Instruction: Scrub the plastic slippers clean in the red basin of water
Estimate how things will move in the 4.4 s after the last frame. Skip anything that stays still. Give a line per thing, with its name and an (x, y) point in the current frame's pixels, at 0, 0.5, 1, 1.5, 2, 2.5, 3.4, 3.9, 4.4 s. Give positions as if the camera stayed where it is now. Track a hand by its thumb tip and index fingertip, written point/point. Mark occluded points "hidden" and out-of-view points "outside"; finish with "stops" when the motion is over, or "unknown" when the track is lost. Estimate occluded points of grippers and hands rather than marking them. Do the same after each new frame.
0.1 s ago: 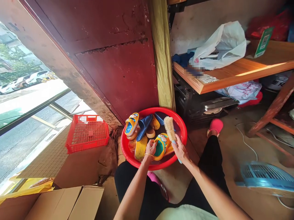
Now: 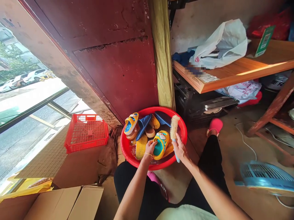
scrub brush with light blue handle: (175, 134) (160, 152) (159, 147) (161, 147) (166, 138) (174, 134) (167, 152) (163, 140) (178, 141)
yellow cartoon slipper with teal insole: (160, 144) (150, 132) (150, 133) (153, 136) (153, 137) (153, 134) (150, 134) (153, 139) hidden
left hand: (157, 141)/(156, 142) (150, 134)/(153, 133) (151, 135)/(151, 133) (152, 136)/(154, 135) (156, 139)/(154, 135) (154, 137)/(152, 133) (148, 135)/(152, 134) (155, 141)/(158, 145) unknown
right hand: (174, 141)/(176, 133) (168, 162)/(163, 153) (159, 147)/(155, 142) (160, 148)/(155, 141) (171, 147)/(165, 139) (175, 144)/(170, 136) (171, 162)/(165, 151) (166, 152)/(162, 142) (177, 143)/(177, 138)

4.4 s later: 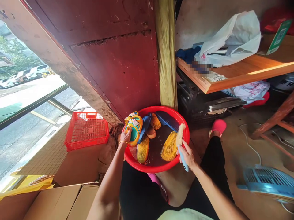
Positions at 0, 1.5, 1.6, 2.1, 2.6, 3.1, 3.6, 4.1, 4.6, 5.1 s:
scrub brush with light blue handle: (181, 144) (180, 143) (180, 144) (181, 143) (180, 143) (180, 143) (176, 143) (167, 139) (170, 143) (162, 139)
yellow cartoon slipper with teal insole: hidden (146, 122) (146, 121) (152, 120) (154, 120) stops
yellow two-strap slipper with blue insole: hidden hidden hidden hidden hidden (168, 134) (159, 138) (158, 139) (150, 138) (151, 139)
right hand: (179, 145)/(180, 139) (179, 146)/(178, 141) (179, 146)/(177, 141) (179, 145)/(177, 141) (179, 146)/(177, 141) (179, 146)/(177, 140) (175, 148)/(175, 141) (171, 149)/(167, 140) (175, 154)/(169, 144) (166, 148)/(162, 139)

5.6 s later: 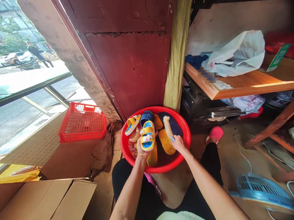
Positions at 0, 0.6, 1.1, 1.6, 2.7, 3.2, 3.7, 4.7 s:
scrub brush with light blue handle: (170, 131) (168, 136) (169, 137) (173, 122) (175, 141) (176, 138) (182, 136) hidden
yellow two-strap slipper with blue insole: (151, 138) (148, 137) (148, 137) (150, 137) (157, 144) (159, 145) (159, 145) (163, 150)
yellow slipper with textured sole: (166, 142) (166, 142) (166, 142) (165, 135) (163, 124) stops
right hand: (172, 143)/(172, 140) (167, 146)/(169, 144) (165, 146)/(167, 145) (170, 136)/(169, 132) (184, 146)/(175, 142) (186, 142)/(178, 140) (192, 134)/(180, 133) unknown

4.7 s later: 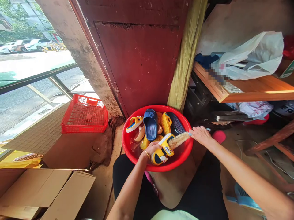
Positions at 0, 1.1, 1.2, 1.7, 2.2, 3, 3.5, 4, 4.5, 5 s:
scrub brush with light blue handle: hidden (185, 136) (185, 134) (161, 137) (181, 127) (174, 135) (170, 141) (168, 143) (171, 139) (166, 136)
yellow two-strap slipper with blue insole: (163, 149) (162, 149) (163, 149) (163, 151) (166, 128) (160, 118) stops
yellow clog with green decoration: hidden hidden hidden hidden (155, 148) (160, 146) (161, 150) (158, 144) (156, 139) (154, 139)
left hand: (162, 148)/(164, 147) (160, 147)/(160, 148) (161, 147)/(160, 149) (160, 142)/(160, 143) (162, 144)/(161, 142) (160, 145)/(160, 137) (159, 148)/(162, 139) unknown

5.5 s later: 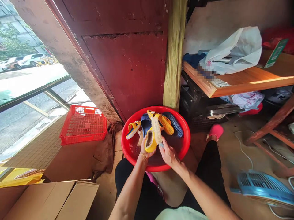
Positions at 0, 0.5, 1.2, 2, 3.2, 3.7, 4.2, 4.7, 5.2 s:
scrub brush with light blue handle: (158, 134) (161, 154) (159, 147) (158, 146) (159, 148) (159, 144) (161, 152) (159, 144) (163, 155)
right hand: (162, 148)/(162, 138) (169, 164)/(165, 153) (161, 152)/(160, 152) (161, 151)/(161, 148) (163, 155)/(163, 152) (160, 149)/(161, 146) (165, 161)/(165, 155) (163, 148)/(162, 143) (167, 161)/(167, 165)

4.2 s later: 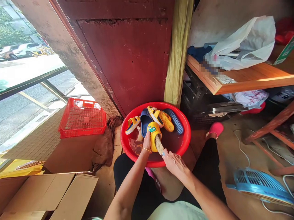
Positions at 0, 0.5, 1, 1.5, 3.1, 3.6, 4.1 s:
scrub brush with light blue handle: (160, 148) (159, 140) (162, 151) (160, 145) (158, 142) (161, 146) (172, 151)
right hand: (164, 157)/(164, 151) (162, 145)/(162, 139) (166, 157)/(166, 161) (164, 152)/(162, 144) (160, 147)/(160, 144) (162, 151)/(163, 151) (175, 154)/(174, 158)

